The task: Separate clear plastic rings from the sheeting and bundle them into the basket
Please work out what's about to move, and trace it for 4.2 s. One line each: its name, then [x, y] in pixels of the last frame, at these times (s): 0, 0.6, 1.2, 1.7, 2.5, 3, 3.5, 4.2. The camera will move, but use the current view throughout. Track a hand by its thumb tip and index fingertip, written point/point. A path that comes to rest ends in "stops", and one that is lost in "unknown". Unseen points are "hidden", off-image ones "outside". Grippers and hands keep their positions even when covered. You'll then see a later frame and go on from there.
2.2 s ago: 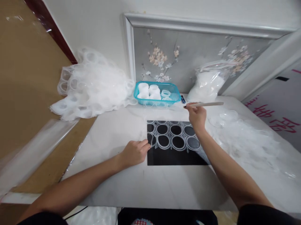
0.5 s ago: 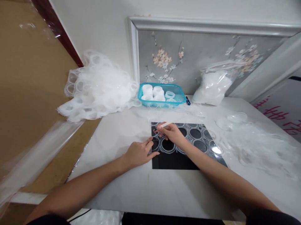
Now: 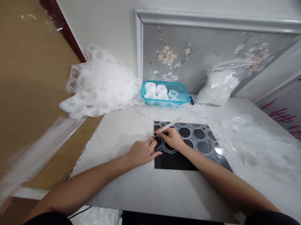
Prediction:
white stick tool: [168, 126] [196, 92] [203, 116] [184, 125] [196, 110] [224, 128] [203, 125] [190, 137]
left hand: [160, 154]/[154, 144] [162, 153]/[154, 141] [164, 148]/[161, 139] [173, 148]/[167, 138] [173, 146]/[169, 141] [183, 151]/[182, 141] stops
right hand: [156, 132]/[155, 133] [171, 105]/[168, 107] [201, 114]/[201, 116] [172, 130]/[170, 133] [188, 113]/[185, 113] [207, 124]/[204, 126] [187, 128]/[185, 130] [192, 127]/[187, 126]

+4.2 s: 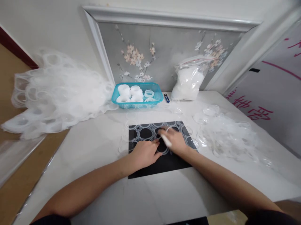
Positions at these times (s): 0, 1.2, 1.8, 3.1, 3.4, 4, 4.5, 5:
white stick tool: [166, 139] [181, 131] [201, 111] [192, 128] [198, 131] [218, 123] [214, 132] [210, 142]
left hand: [161, 153]/[159, 144] [175, 148]/[172, 138] [179, 156]/[172, 140] [188, 146]/[183, 133] [188, 146]/[182, 133] [188, 147]/[183, 134] [196, 167]/[192, 150] [197, 167]/[193, 149]
right hand: [166, 128]/[162, 128] [176, 132]/[173, 133] [188, 118]/[187, 118] [189, 128]/[185, 132] [188, 131]/[182, 132] [220, 112]/[220, 113] [200, 138]/[197, 142] [196, 140]/[193, 144]

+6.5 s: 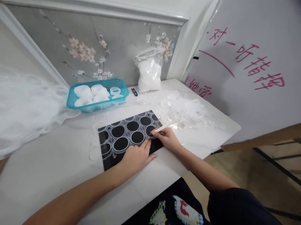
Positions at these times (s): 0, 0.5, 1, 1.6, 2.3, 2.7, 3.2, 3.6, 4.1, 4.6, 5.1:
white stick tool: [161, 129] [161, 130] [176, 102] [154, 123] [151, 132] [145, 137] [145, 121] [147, 122] [148, 121] [148, 123] [157, 118]
left hand: [154, 156]/[150, 141] [155, 155]/[150, 140] [156, 158]/[152, 140] [142, 162]/[139, 149] [143, 164]/[140, 149] [147, 168]/[141, 148] [142, 167]/[138, 154] [141, 147]/[140, 145] [123, 132]/[124, 134] [117, 131]/[116, 135] [114, 137]/[112, 143]
right hand: [153, 131]/[152, 133] [152, 133]/[150, 135] [163, 110]/[161, 111] [156, 110]/[156, 112] [138, 141]/[139, 142] [142, 140]/[137, 141] [138, 120]/[139, 123] [140, 129]/[141, 131] [142, 131]/[142, 134] [141, 130]/[141, 133] [144, 131]/[143, 133]

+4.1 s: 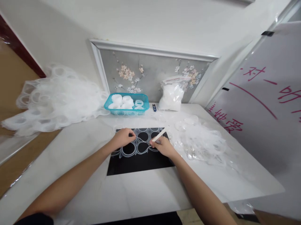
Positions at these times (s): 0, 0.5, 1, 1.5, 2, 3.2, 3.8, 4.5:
white stick tool: [159, 135] [158, 136] [167, 134] [159, 142] [167, 138] [177, 147] [183, 141] [141, 142]
clear plastic ring sheet: [142, 141] [139, 142] [137, 142] stops
bunch of clear plastic rings: hidden hidden hidden [146, 155] [154, 150] hidden hidden hidden
left hand: [135, 137]/[136, 139] [131, 134]/[129, 137] [127, 136]/[124, 141] [137, 142]/[140, 146] [139, 162]/[140, 163] [118, 158]/[119, 151] [108, 161]/[108, 161] [124, 173]/[127, 165]
right hand: [151, 142]/[150, 145] [150, 141]/[149, 143] [151, 141]/[151, 144] [151, 146]/[149, 147] [156, 140]/[155, 141] [168, 148]/[168, 149] [169, 148]/[171, 154] [128, 152]/[128, 155]

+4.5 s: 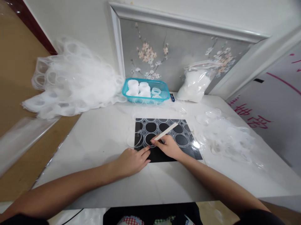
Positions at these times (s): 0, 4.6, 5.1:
white stick tool: [166, 131] [207, 129] [208, 130]
right hand: [152, 140]/[151, 143] [191, 129]/[185, 129] [191, 131]/[188, 131]

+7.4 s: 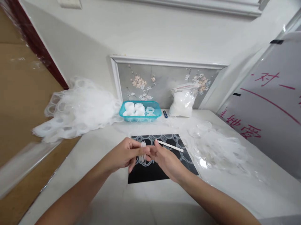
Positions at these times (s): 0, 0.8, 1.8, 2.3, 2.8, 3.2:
bunch of clear plastic rings: [143, 152] [153, 151] [141, 146] [146, 145] [146, 147] [152, 147]
left hand: [151, 150]/[148, 161] [154, 165]/[153, 173] [142, 139]/[143, 148] [149, 142]/[152, 146] [154, 150]/[154, 151] [159, 162]/[156, 171]
right hand: [155, 139]/[141, 154] [160, 145]/[151, 145] [156, 145]/[156, 143] [155, 141]/[149, 140] [152, 154]/[140, 136] [166, 150]/[149, 132]

